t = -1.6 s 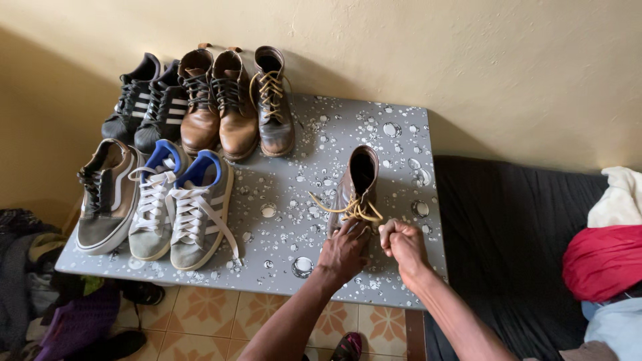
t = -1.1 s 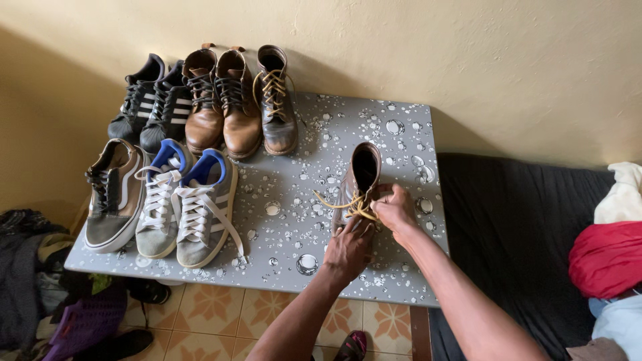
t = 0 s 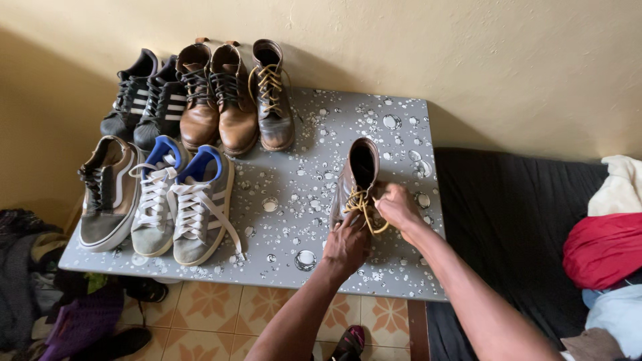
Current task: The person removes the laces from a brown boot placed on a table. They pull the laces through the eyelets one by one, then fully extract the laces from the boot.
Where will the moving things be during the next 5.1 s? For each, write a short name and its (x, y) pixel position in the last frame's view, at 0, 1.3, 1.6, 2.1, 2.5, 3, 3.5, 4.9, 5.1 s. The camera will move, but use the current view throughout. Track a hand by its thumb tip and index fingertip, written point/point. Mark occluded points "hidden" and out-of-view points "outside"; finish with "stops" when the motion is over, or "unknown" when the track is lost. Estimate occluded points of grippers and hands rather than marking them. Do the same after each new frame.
yellow boot lace: (361, 206) (365, 207) (364, 207) (362, 207) (366, 208) (363, 207) (358, 206) (346, 206) (356, 207)
left hand: (369, 254)/(370, 223) (372, 257)/(370, 233) (371, 254)/(373, 228) (348, 194)/(348, 192) (356, 194)/(355, 194) (353, 191)/(358, 196) (347, 185)/(361, 193) (295, 207)/(290, 190) (338, 199)/(338, 186)
right hand: (381, 206)/(389, 185) (387, 204)/(390, 205) (387, 200)/(372, 198) (374, 175)/(381, 170) (362, 190)/(370, 182) (366, 188)/(375, 182) (367, 189)/(377, 184) (362, 190)/(372, 185) (360, 191)/(368, 186)

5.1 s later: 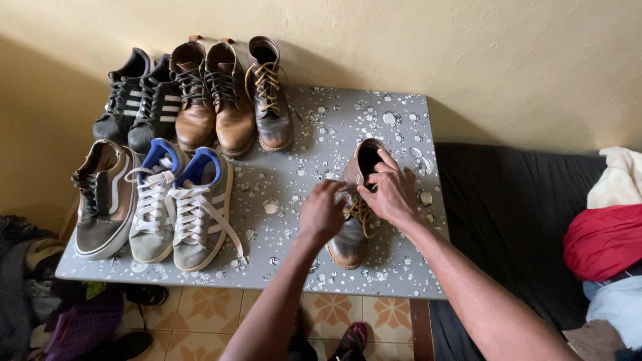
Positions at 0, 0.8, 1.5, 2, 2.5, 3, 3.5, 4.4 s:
left hand: (340, 200)/(340, 187) (326, 182)/(334, 184) (360, 246)/(363, 241) (359, 264)/(363, 247) (354, 260)/(366, 242) (355, 258)/(363, 242) (354, 256)/(361, 240) (356, 250)/(360, 242)
right hand: (362, 191)/(370, 186) (371, 189)/(381, 189) (371, 195)/(379, 190) (368, 209)/(370, 209) (390, 209)/(388, 206) (406, 188)/(389, 201) (397, 228)/(394, 236) (364, 201)/(378, 204)

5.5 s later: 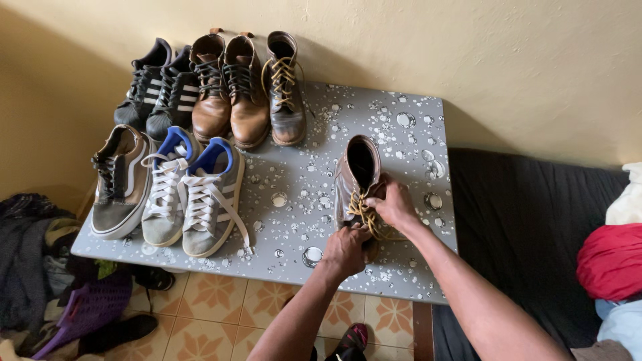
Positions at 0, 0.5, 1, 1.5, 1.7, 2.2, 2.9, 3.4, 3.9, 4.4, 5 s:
left hand: (364, 252)/(369, 239) (362, 254)/(368, 240) (365, 253)/(369, 239) (361, 255)/(365, 245) (362, 253)/(366, 242) (361, 254)/(367, 244) (342, 193)/(337, 197) (348, 193)/(349, 195) (329, 188)/(333, 203) (315, 189)/(338, 198) (313, 185)/(334, 199)
right hand: (367, 199)/(378, 188) (397, 203)/(389, 194) (376, 198)/(377, 203) (375, 196)/(378, 199) (376, 197)/(369, 204) (376, 201)/(380, 205) (371, 176)/(377, 168) (356, 192)/(367, 184) (361, 188)/(374, 188) (371, 189)/(383, 191) (367, 186)/(380, 185)

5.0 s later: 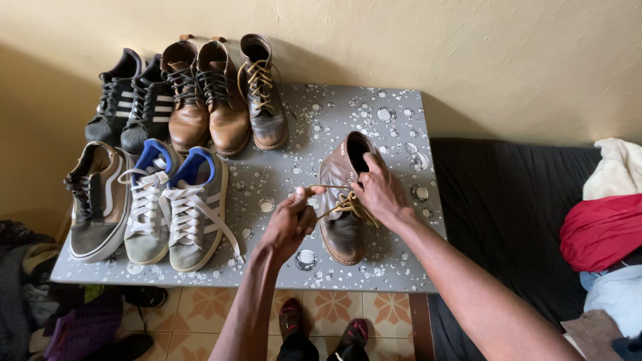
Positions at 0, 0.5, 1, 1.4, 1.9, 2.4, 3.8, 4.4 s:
yellow boot lace: (342, 203) (338, 200) (336, 205) (286, 238) (330, 206) (326, 203) (326, 214) (340, 209)
left hand: (299, 189)/(321, 200) (260, 196)/(273, 202) (279, 224)/(278, 222) (332, 200)/(332, 191) (322, 203)/(327, 202) (322, 207)/(327, 209) (307, 204)/(310, 197) (323, 217)/(316, 204)
right hand: (353, 184)/(366, 182) (355, 182)/(368, 183) (349, 186)/(359, 182) (342, 194)/(348, 188) (337, 201)/(344, 194) (337, 204)/(352, 194) (345, 195)/(353, 191) (367, 189)/(367, 171)

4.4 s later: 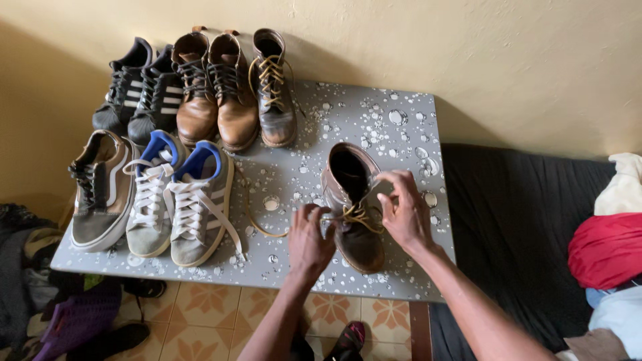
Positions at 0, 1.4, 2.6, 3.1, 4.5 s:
brown leather boot: (353, 207) (363, 195) (360, 193) (354, 189) (352, 190)
yellow boot lace: (351, 215) (357, 208) (360, 211) (362, 209) (369, 216)
left hand: (334, 222)/(327, 208) (349, 278)/(370, 241) (360, 263)/(377, 231) (359, 259)/(372, 233) (362, 251)/(376, 227)
right hand: (381, 196)/(383, 177) (373, 201)/(381, 199) (383, 217)/(375, 213) (400, 258)/(395, 250) (439, 254)/(438, 256)

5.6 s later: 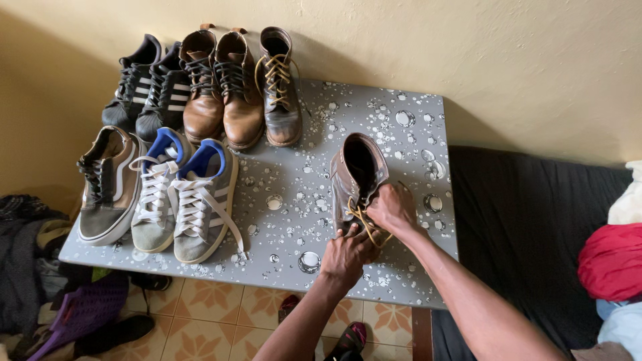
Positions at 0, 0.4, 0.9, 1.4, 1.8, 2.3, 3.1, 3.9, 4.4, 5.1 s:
brown leather boot: (355, 194) (357, 194) (355, 193) (352, 190) (355, 194) (355, 194) (355, 194) (357, 198) (360, 205) (346, 205)
yellow boot lace: (361, 215) (362, 216) (361, 215) (362, 215) (364, 213) (356, 211) (358, 203) (300, 182) (348, 212) (360, 206)
left hand: (364, 259)/(377, 233) (366, 258)/(375, 232) (363, 262)/(376, 234) (365, 256)/(374, 238) (343, 219)/(346, 214) (336, 193)/(345, 198) (238, 108)/(240, 131) (354, 186)/(339, 185) (338, 188)/(335, 189) (318, 184)/(318, 185)
right hand: (382, 208)/(384, 209) (383, 204)/(387, 208) (377, 200)/(381, 208) (389, 214)/(369, 213) (386, 210)/(376, 206) (386, 224)/(378, 218) (466, 144)/(475, 163) (376, 202)/(362, 185) (363, 206)/(358, 198) (408, 213)/(409, 215)

